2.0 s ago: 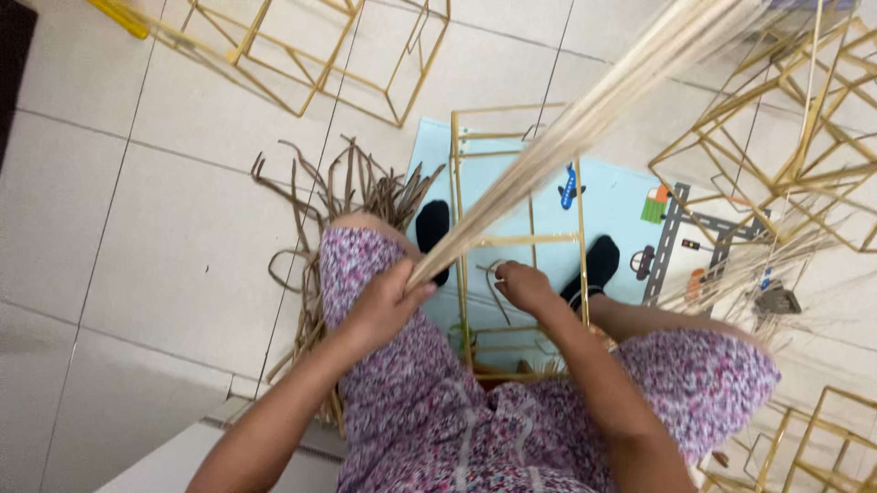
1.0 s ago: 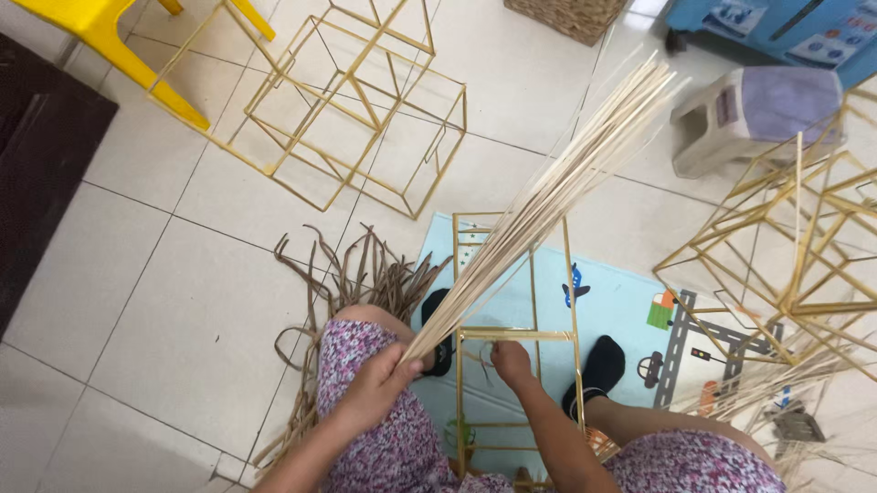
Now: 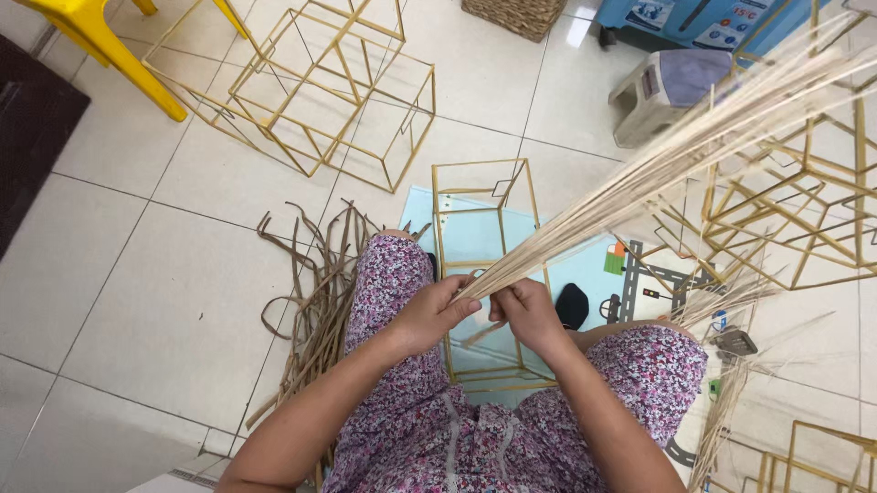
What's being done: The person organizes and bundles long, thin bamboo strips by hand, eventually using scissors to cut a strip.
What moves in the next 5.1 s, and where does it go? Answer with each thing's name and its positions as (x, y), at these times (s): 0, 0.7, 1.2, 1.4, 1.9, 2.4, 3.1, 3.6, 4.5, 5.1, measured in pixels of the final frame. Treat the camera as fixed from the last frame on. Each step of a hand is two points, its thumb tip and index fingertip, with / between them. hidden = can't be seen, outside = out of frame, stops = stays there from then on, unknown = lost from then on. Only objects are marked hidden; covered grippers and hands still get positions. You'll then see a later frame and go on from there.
bundle of straight pale bamboo strips: (541, 249) (542, 257) (497, 306) (513, 307) (519, 306) (510, 272) (512, 305) (522, 302) (500, 292) (505, 283)
short brown tying strip: (486, 326) (483, 285) (477, 297) (501, 301) (501, 320) (500, 311) (510, 312) (511, 310) (493, 310) (495, 298)
left hand: (477, 304)/(472, 285) (489, 314)/(480, 260) (478, 323)/(498, 301) (472, 327)/(500, 300) (492, 322)/(506, 293) (477, 308)/(482, 280) (486, 330)/(503, 300) (479, 328)/(507, 294) (484, 313)/(497, 293) (487, 295)/(486, 289)
right hand: (497, 286)/(493, 302) (508, 302)/(492, 300) (507, 290)/(510, 282) (506, 287)/(512, 286) (507, 264)/(505, 242) (528, 314)/(550, 301) (506, 295)/(518, 292) (499, 292)/(507, 285) (507, 312)/(509, 307) (504, 318)/(505, 310)

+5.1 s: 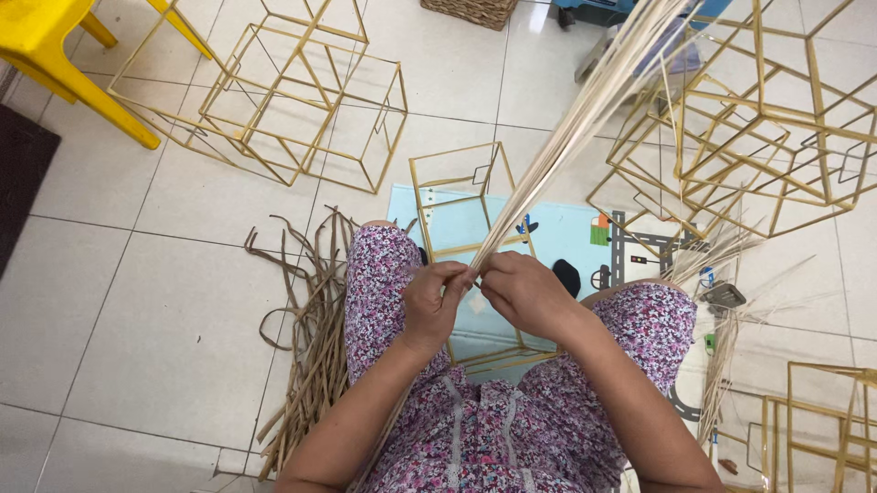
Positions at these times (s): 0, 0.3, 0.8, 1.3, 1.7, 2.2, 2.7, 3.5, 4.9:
bundle of straight pale bamboo strips: (482, 260) (494, 265) (493, 260) (485, 267) (482, 267) (482, 263) (450, 261) (442, 261) (71, 50)
short brown tying strip: (474, 277) (480, 280) (479, 280) (473, 293) (473, 295) (472, 288) (452, 268) (453, 255) (110, 72)
gold wire box frame: (473, 248) (473, 248) (473, 248) (473, 248) (473, 248) (473, 248) (473, 248) (473, 248) outside
left hand: (467, 274)/(464, 269) (477, 289)/(479, 275) (484, 298)/(473, 291) (472, 290)/(472, 287) (475, 293)/(478, 288) (464, 279)/(470, 272) (435, 253)/(427, 250) (427, 347)/(433, 337) (197, 204)/(175, 191)
right hand: (485, 294)/(485, 286) (489, 281)/(488, 286) (482, 279)/(481, 285) (482, 293)/(477, 287) (480, 288)/(471, 287) (474, 285)/(473, 285) (479, 294)/(479, 279) (528, 259)/(537, 246) (260, 23)/(238, 3)

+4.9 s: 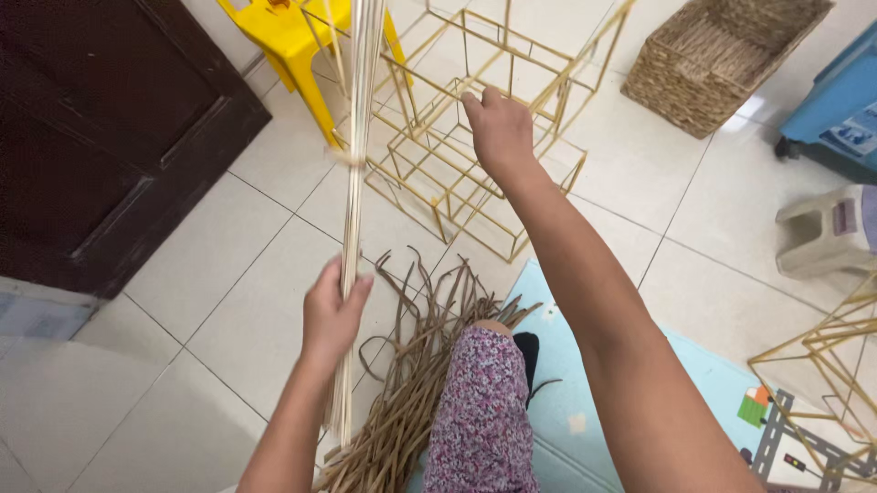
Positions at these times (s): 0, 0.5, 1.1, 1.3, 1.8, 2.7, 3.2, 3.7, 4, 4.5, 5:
bundle of straight pale bamboo strips: (355, 185) (422, 82) (559, 97) (559, 97) (559, 97) (559, 97) (559, 97) (559, 97) hidden hidden hidden
short brown tying strip: (352, 160) (449, 47) (460, 48) (460, 48) (460, 48) (460, 48) (460, 48) hidden hidden hidden hidden
gold wire box frame: outside outside outside outside outside outside (770, 376) (741, 431) (654, 355) (650, 302) (650, 302)
left hand: (368, 279)/(352, 256) (392, 135)/(376, 94) (604, 361)/(614, 326) (613, 393)/(623, 375) (607, 385)/(607, 368) (568, 349)/(566, 333) (643, 423)/(645, 367) (587, 397)/(599, 364) (569, 349)/(586, 332) (555, 355)/(542, 312) (543, 360)/(533, 327)
right hand: (481, 119)/(469, 98) (507, 242)/(507, 205) (653, 452)/(660, 432) outside/(798, 480) outside outside (791, 294)/(776, 300) (708, 328)/(733, 319) outside outside outside

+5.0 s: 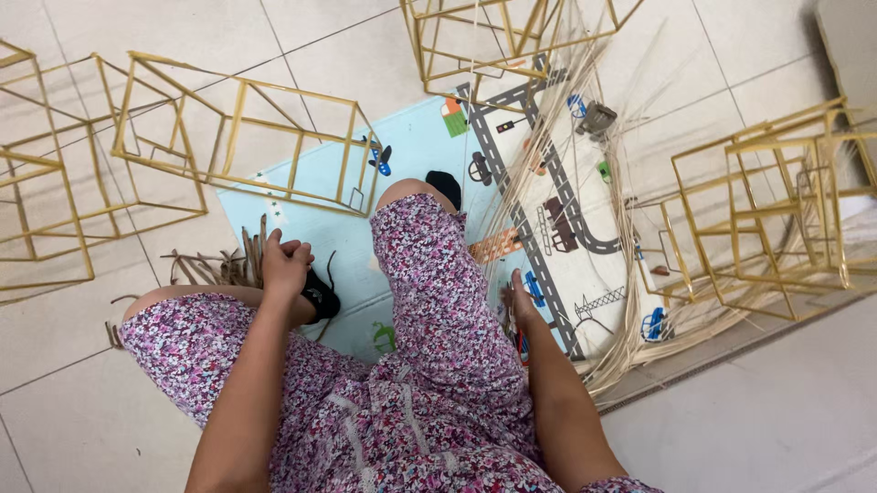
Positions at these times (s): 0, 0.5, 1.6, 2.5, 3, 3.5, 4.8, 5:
bundle of long flexible pale bamboo strips: (514, 205) (474, 234) (547, 191) (606, 155) outside outside outside hidden
left hand: (305, 247)/(277, 230) (295, 257)/(280, 247) (494, 283)/(428, 222) (483, 280)/(465, 239) (429, 243)/(417, 225) (402, 288)/(405, 270) (322, 281)/(330, 222) (122, 364)/(99, 250)
right hand: (515, 266)/(510, 275) (486, 258)/(463, 262) (548, 152)/(550, 134) (609, 90)/(594, 96) (438, 310)/(439, 290) (427, 322)/(414, 301) (537, 372)/(527, 354) (539, 353)/(528, 342)

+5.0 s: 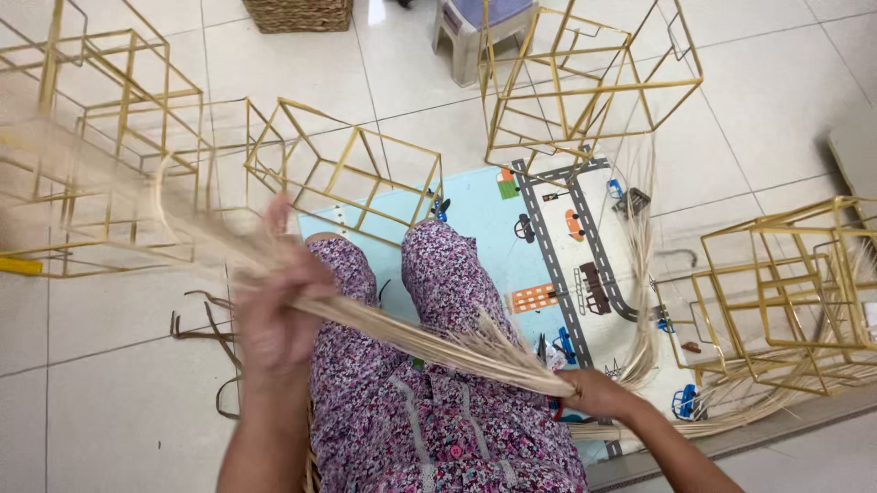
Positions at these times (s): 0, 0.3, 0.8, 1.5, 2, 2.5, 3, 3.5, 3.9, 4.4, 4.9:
bundle of long flexible pale bamboo strips: (466, 359) (469, 337) (496, 299) (515, 310) (507, 297) (500, 275) (501, 273) (516, 269) (510, 256) (517, 264) (515, 249)
left hand: (293, 269)/(284, 198) (51, 365)/(54, 350) (122, 415)/(141, 410) (449, 300)/(454, 291) (302, 321)/(318, 307) (241, 363)/(245, 352) (121, 369)/(128, 337) (187, 341)/(191, 330) outside (391, 322)/(369, 239) (400, 291)/(400, 278)
right hand: (561, 402)/(551, 392) (580, 348)/(573, 337) (579, 290)/(568, 272) (563, 291)/(549, 287) (568, 291)/(552, 273) (559, 273)/(543, 256) (561, 268)/(550, 255) (583, 268)/(570, 249) (578, 258)/(572, 242) (574, 268)/(567, 247) (573, 241)/(563, 210)

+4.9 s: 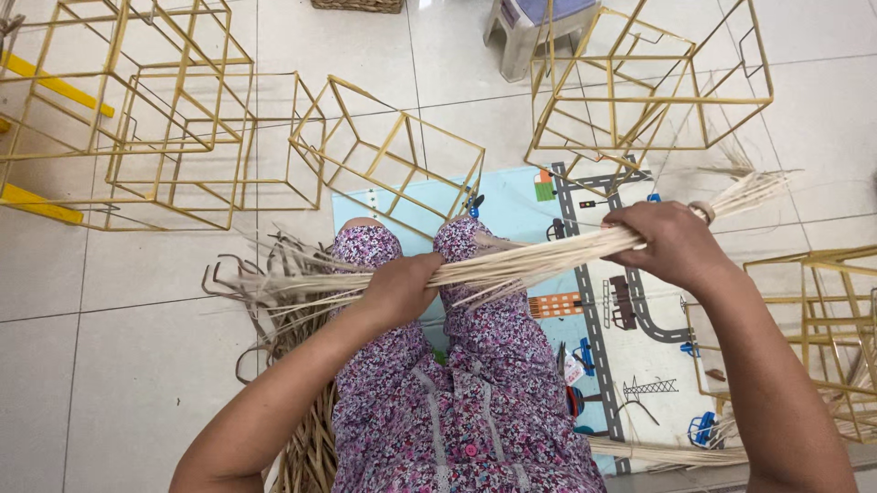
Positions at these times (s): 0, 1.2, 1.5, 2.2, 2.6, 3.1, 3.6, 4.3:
bundle of long flexible pale bamboo strips: (555, 256) (517, 151) (513, 151) (511, 154) (512, 181) (527, 216) (471, 199) (473, 212)
left hand: (434, 286)/(435, 273) (396, 253)/(400, 254) (387, 258)/(393, 258) (387, 268)/(391, 269) (396, 288)/(396, 282) (487, 263)/(461, 199) (490, 216)/(495, 173) (482, 226)/(481, 208)
right hand: (616, 255)/(609, 222) (484, 243)/(479, 230) (482, 248)/(478, 235) (471, 253)/(468, 238) (479, 237)/(482, 217) (485, 228)/(493, 217) (515, 238)/(524, 225) (496, 228)/(501, 223)

